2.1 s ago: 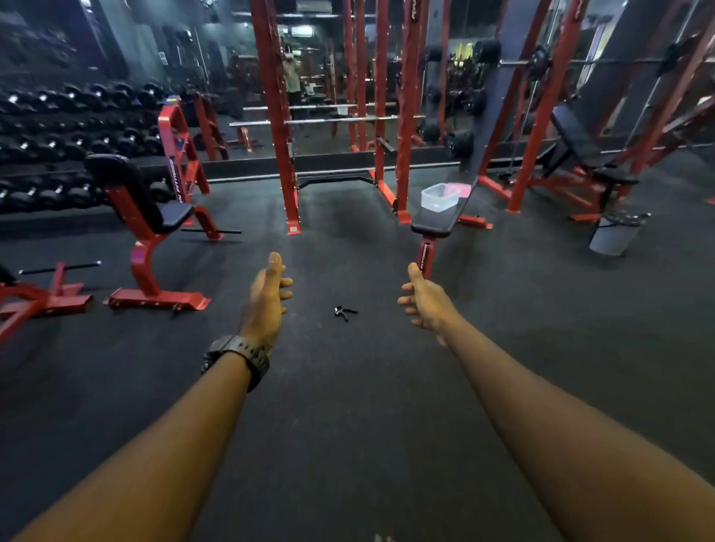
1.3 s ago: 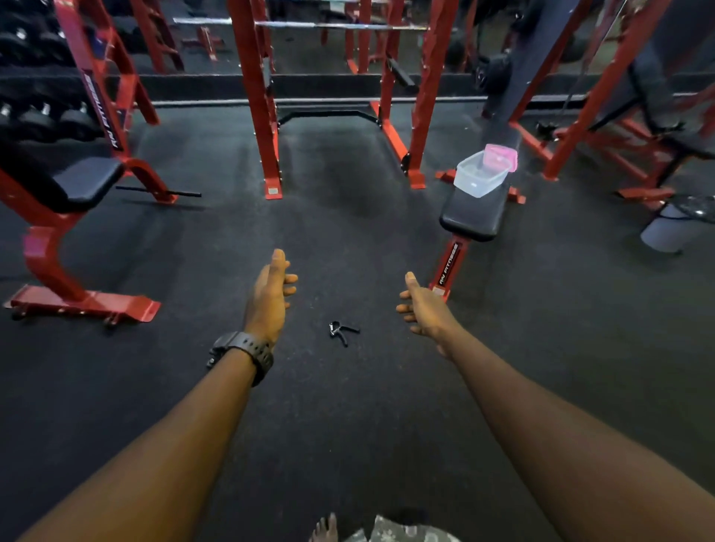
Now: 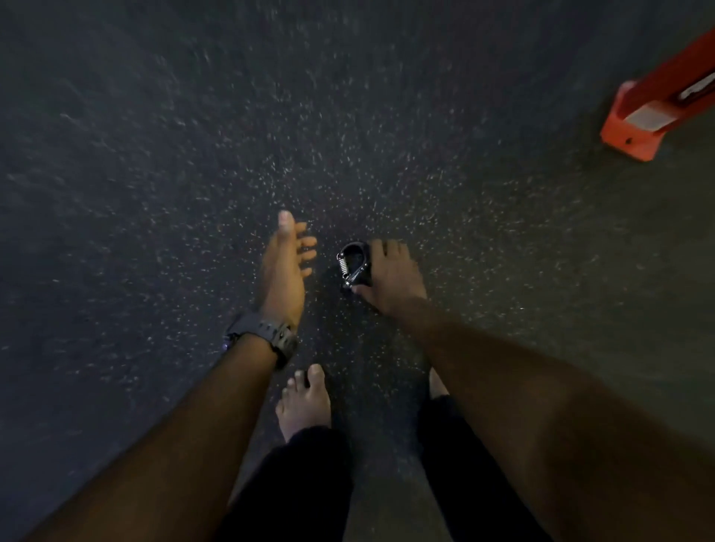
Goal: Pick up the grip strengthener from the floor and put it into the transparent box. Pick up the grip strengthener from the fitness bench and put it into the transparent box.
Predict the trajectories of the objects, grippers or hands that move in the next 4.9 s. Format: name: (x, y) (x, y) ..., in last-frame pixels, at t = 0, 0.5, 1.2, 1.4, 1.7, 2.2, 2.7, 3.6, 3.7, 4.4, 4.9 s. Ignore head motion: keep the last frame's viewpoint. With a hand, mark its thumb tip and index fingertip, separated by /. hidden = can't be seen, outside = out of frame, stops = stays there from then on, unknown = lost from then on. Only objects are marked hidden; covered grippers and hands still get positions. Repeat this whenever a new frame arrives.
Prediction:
black grip strengthener: (359, 269) (667, 46) hidden hidden hidden hidden outside hidden hidden hidden hidden
right hand: (356, 289)/(376, 247) outside unknown

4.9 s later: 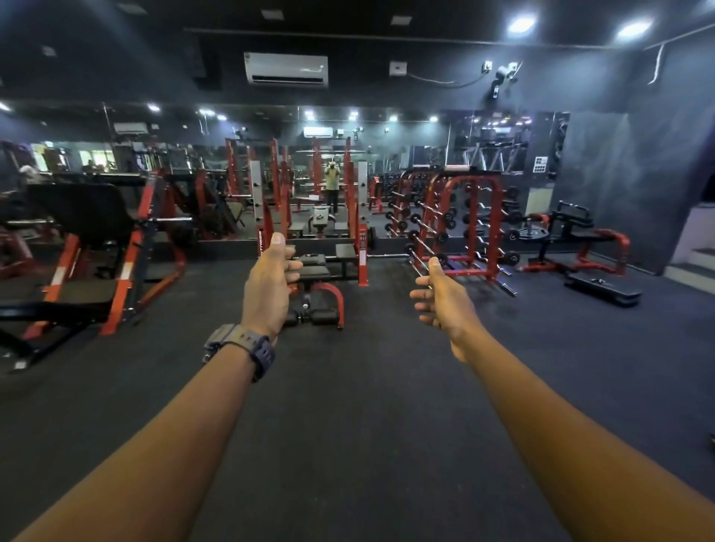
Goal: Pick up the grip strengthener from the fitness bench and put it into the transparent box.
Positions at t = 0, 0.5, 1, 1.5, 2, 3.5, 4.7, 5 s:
left hand: (276, 233)/(301, 251) (270, 227)/(293, 244) (321, 220)/(330, 235) (341, 211)/(347, 220) (345, 194)/(348, 202) (337, 198)/(339, 202) (312, 240)/(311, 243) (315, 254)/(306, 254)
right hand: (435, 259)/(414, 282) (390, 245)/(375, 266) (378, 226)/(368, 243) (376, 211)/(370, 224) (367, 198)/(362, 208) (351, 201)/(350, 208) (318, 237)/(318, 241) (316, 244)/(316, 248)

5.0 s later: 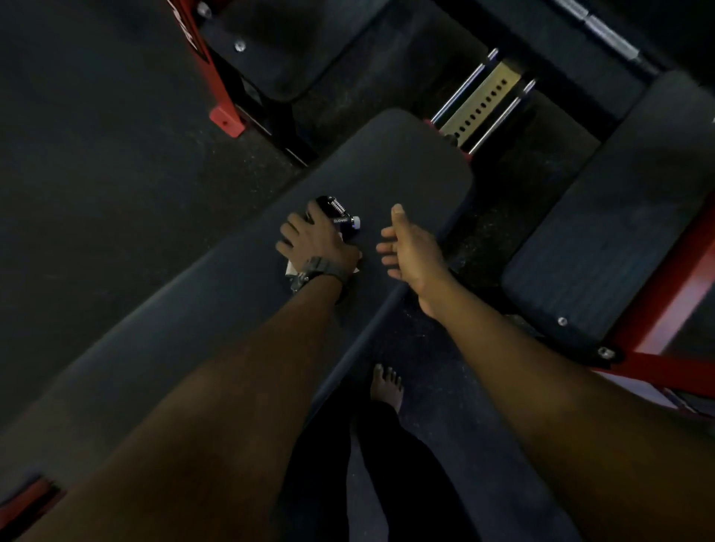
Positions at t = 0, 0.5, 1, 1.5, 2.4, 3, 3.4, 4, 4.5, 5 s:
black and gray grip strengthener: (336, 228) outside hidden hidden hidden hidden hidden hidden hidden hidden
left hand: (357, 249)/(313, 213) outside unknown

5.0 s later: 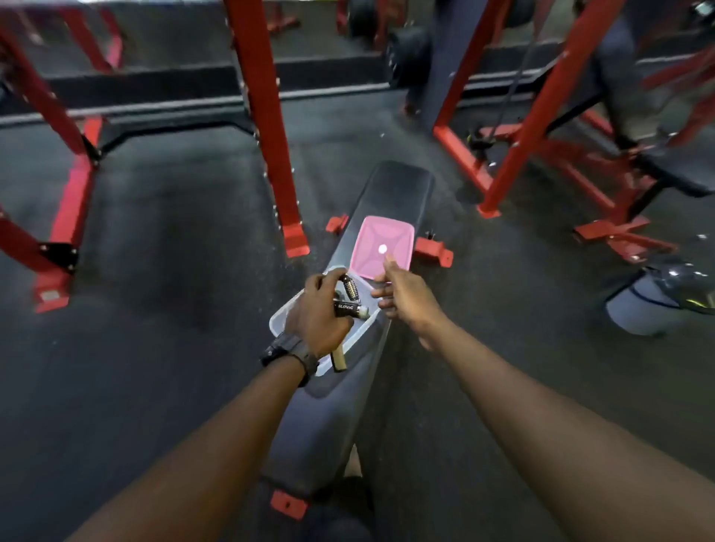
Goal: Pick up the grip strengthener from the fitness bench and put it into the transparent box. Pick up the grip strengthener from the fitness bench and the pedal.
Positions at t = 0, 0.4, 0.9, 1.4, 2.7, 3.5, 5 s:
black and gray grip strengthener: (345, 310) (345, 294) (340, 292) hidden hidden hidden hidden
left hand: (352, 316)/(348, 270) (345, 306)/(340, 277) (321, 282)/(302, 268) unknown
right hand: (384, 255)/(369, 285) (348, 257)/(344, 278) (327, 261)/(330, 285) outside unknown

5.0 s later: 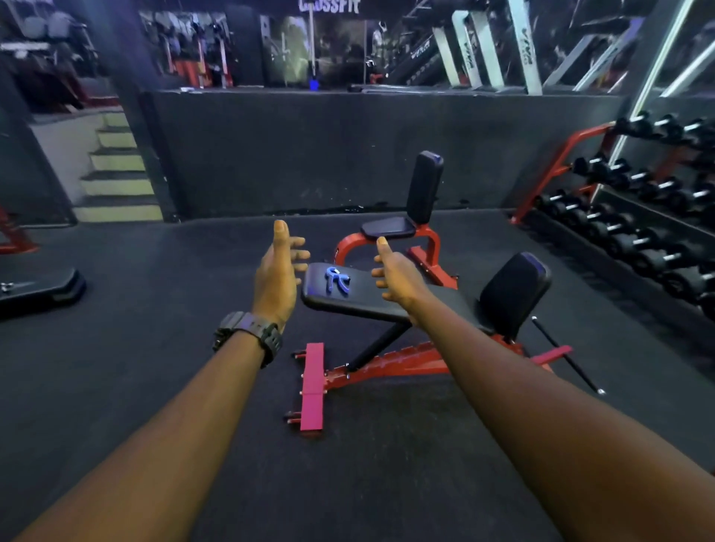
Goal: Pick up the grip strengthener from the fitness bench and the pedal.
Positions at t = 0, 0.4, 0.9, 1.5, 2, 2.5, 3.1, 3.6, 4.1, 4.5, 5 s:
blue grip strengthener: (336, 279) (336, 279) (336, 279) (330, 275) (206, 143) (101, 154) (48, 169) outside outside outside outside
left hand: (279, 225)/(309, 243) (272, 189)/(293, 207) (294, 203)/(306, 219) (279, 205)/(291, 220) (124, 102)/(140, 119) outside outside outside outside outside outside
right hand: (378, 236)/(370, 268) (337, 218)/(340, 243) (329, 244)/(331, 257) (322, 265)/(332, 261) (199, 129)/(195, 126) (84, 131)/(83, 134) (23, 146)/(28, 153) outside outside outside outside

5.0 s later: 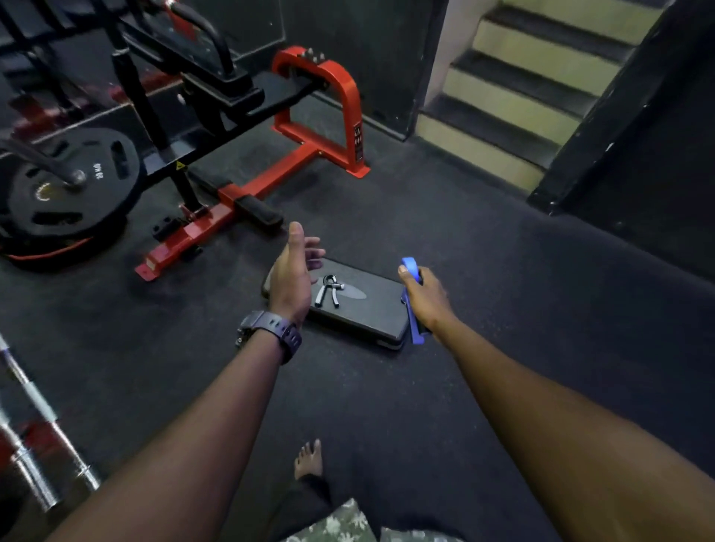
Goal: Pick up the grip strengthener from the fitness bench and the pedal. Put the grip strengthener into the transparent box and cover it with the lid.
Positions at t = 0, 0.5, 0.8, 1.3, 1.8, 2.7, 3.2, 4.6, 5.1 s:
blue grip strengthener: (412, 297) (381, 261) (368, 277) (363, 281) (290, 117) hidden hidden hidden hidden
black and gray grip strengthener: (328, 288) (328, 288) (328, 288) (334, 280) (239, 106) hidden hidden hidden hidden
left hand: (295, 226)/(325, 244) (318, 213)/(326, 232) (335, 267)/(324, 271) (341, 280)/(326, 277) (251, 107)/(240, 102) unknown
right hand: (403, 266)/(402, 277) (375, 243)/(375, 250) (365, 263)/(366, 269) (361, 268)/(361, 274) (284, 99)/(281, 103) unknown

